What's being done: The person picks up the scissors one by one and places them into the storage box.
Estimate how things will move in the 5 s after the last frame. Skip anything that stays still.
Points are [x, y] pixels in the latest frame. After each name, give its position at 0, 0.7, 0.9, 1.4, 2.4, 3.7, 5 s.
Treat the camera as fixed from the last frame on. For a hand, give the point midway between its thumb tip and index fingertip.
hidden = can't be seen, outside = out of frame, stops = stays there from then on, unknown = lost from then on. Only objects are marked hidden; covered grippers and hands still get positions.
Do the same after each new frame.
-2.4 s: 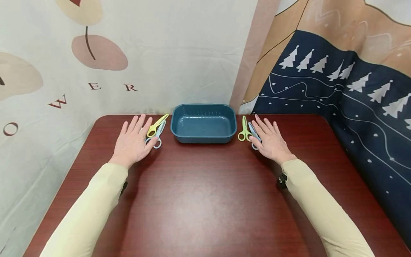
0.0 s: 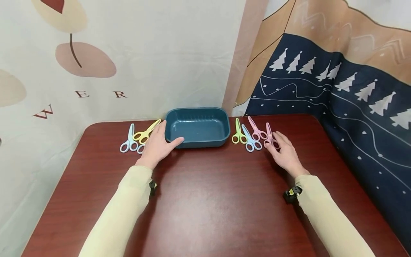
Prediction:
right hand: [265, 138] [269, 140] [269, 141] [268, 142] [269, 143] [274, 140] [275, 133]

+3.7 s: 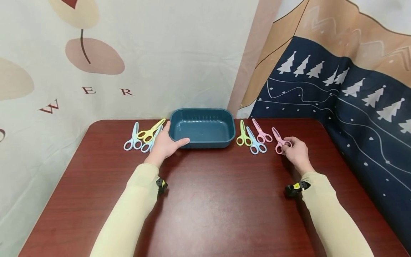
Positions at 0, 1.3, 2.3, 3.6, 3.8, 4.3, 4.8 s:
pink scissors: [280, 141] [282, 135] [274, 133] [266, 131] [264, 130] [261, 129] [256, 128]
right hand: [279, 143] [280, 136] [272, 134] [265, 132] [265, 131] [261, 130] [255, 129]

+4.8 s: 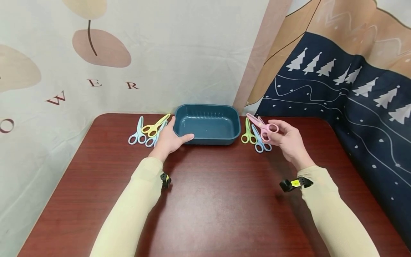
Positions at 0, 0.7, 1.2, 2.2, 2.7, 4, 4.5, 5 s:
pink scissors: [263, 126] [255, 126] [249, 126] [240, 123] [236, 123] [222, 121] [218, 122] [213, 123]
right hand: [261, 127] [256, 126] [251, 125] [240, 121] [236, 121] [222, 118] [218, 118] [212, 118]

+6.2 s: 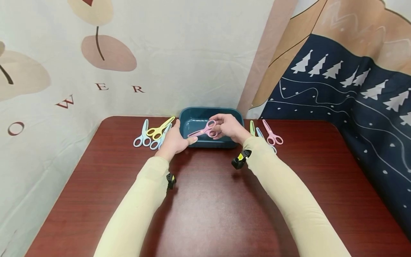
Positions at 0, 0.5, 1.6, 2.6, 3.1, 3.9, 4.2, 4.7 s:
pink scissors: [205, 131] [204, 134] [206, 139] stops
right hand: [204, 124] [204, 127] [207, 131] [216, 128] [226, 126] [242, 127] [250, 128] [258, 131]

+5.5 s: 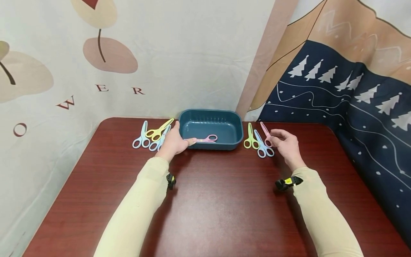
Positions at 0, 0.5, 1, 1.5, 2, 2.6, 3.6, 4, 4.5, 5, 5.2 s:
pink scissors: [268, 134] [268, 134] [268, 134] [268, 134] [270, 135] [270, 135] [274, 137] [275, 136] [278, 136] [281, 137] [282, 138]
right hand: [266, 134] [270, 135] [272, 137] [270, 139] [268, 140] [268, 140] [271, 139] [273, 138] [276, 137] stops

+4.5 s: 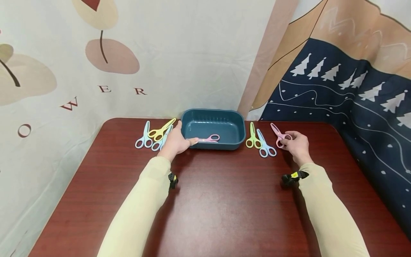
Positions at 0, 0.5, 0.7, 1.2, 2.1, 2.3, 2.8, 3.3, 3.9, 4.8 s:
pink scissors: [280, 136] [282, 136] [282, 137] [281, 137] [278, 135] [276, 134] [272, 131] [269, 129] [262, 128] [253, 125]
right hand: [278, 136] [280, 137] [280, 137] [279, 138] [277, 135] [276, 134] [271, 131] [268, 129] [262, 128] [253, 125]

